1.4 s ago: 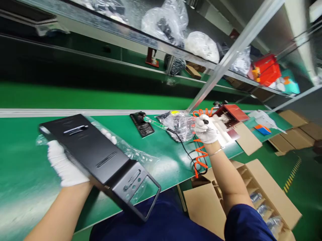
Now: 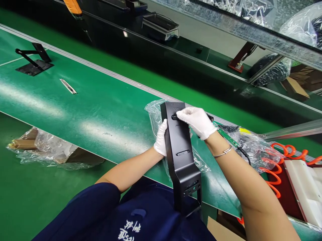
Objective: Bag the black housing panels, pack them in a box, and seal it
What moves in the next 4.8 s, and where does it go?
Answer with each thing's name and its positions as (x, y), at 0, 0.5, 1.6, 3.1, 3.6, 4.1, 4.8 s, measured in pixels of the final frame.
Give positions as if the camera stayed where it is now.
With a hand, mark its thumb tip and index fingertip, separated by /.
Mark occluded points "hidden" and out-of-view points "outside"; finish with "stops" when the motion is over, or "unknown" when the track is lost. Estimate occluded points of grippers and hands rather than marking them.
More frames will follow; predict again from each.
black housing panel: (181, 154) (181, 154) (179, 155) hidden hidden (198, 145) (206, 165)
small black slider button: (175, 116) (176, 117) (171, 115) hidden hidden hidden (214, 109)
left hand: (167, 118)/(184, 123) (166, 118)/(183, 118) (162, 118)/(177, 117) unknown
right hand: (174, 113)/(182, 120) (181, 107)/(185, 104) (172, 107)/(172, 104) unknown

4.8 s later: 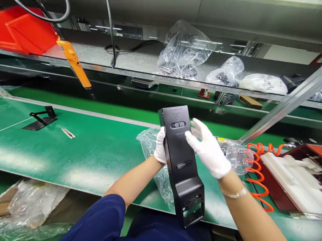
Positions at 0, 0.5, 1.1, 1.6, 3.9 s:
black housing panel: (182, 164) (187, 162) (156, 181) (153, 196) (147, 191)
small black slider button: (177, 125) (179, 120) (187, 147) (187, 165) (178, 170)
left hand: (164, 125)/(183, 125) (170, 123)/(183, 120) (177, 138)/(190, 155) (180, 158)/(188, 169) (170, 159)/(176, 166)
right hand: (186, 134)/(192, 120) (177, 114)/(175, 110) (190, 159)/(187, 156) (188, 172)/(188, 177) (177, 172)/(180, 163)

